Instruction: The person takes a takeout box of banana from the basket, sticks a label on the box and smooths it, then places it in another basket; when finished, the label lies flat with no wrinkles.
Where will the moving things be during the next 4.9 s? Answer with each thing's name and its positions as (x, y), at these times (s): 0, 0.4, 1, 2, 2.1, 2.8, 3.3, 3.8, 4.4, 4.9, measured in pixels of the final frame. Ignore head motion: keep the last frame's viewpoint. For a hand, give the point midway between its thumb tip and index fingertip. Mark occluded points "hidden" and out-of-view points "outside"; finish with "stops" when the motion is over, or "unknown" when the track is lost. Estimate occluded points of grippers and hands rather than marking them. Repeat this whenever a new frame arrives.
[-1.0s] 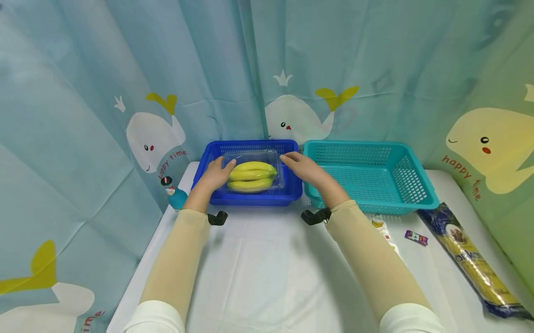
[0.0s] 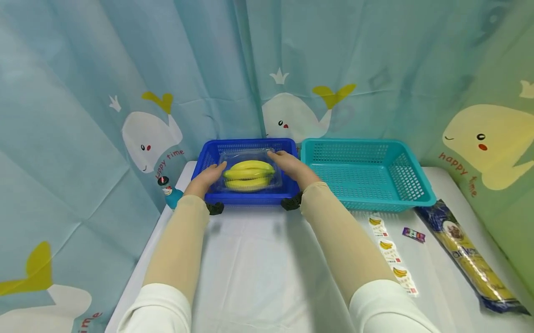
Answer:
clear plastic box of bananas: (249, 172) (248, 172) (248, 172) (251, 165) (252, 165) (266, 174) (274, 194) (283, 208) (295, 232) (295, 236)
left hand: (231, 163) (231, 163) (233, 160) (231, 151) (232, 151) (238, 158) (249, 169) (255, 179) (271, 204) (272, 208)
right hand: (283, 153) (282, 154) (280, 156) (288, 145) (290, 144) (310, 150) (319, 167) (329, 180) (338, 204) (336, 209)

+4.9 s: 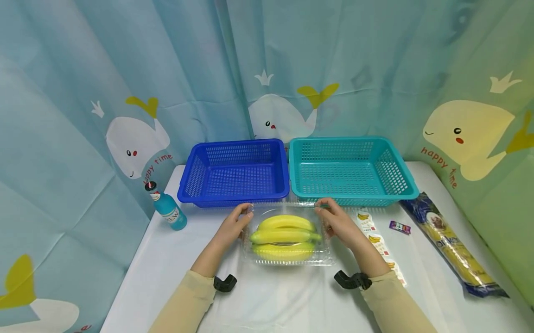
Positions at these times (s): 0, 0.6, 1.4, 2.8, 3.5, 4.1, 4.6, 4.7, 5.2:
left hand: (263, 208) (263, 208) (263, 209) (293, 221) (372, 277) (394, 286) (399, 288) (397, 288) (392, 284)
right hand: (325, 206) (324, 208) (324, 208) (354, 209) (380, 216) (384, 229) stops

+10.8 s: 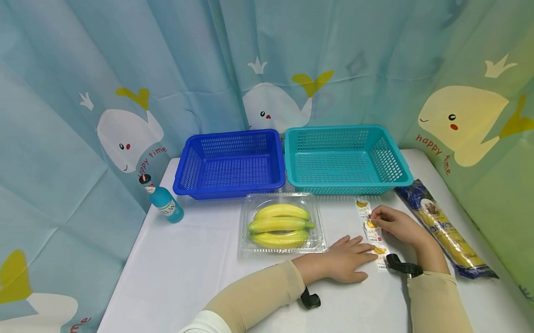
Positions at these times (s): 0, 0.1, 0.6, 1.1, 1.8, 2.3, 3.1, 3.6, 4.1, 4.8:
white banana label sticker: (373, 229) (373, 229) (373, 229) (375, 229) (374, 228) (375, 229) (377, 221) (375, 218) stops

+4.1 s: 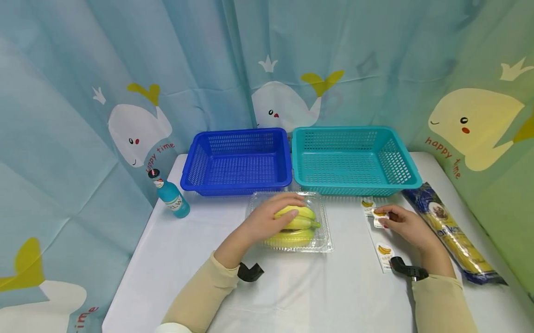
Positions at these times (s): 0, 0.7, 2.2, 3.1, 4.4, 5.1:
white banana label sticker: (380, 218) (378, 219) (360, 204) (306, 197) (285, 210) (285, 213)
left hand: (312, 210) (258, 191) (264, 198) stops
right hand: (388, 216) (385, 215) (370, 204) (316, 197) (292, 211) (292, 213)

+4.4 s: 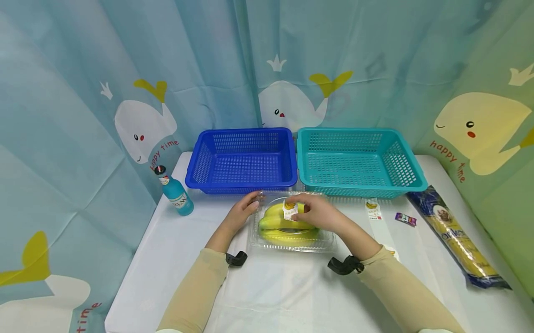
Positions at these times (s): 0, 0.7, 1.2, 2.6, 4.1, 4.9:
right hand: (298, 211) (297, 213) (297, 212) (297, 213) (307, 210) (316, 212)

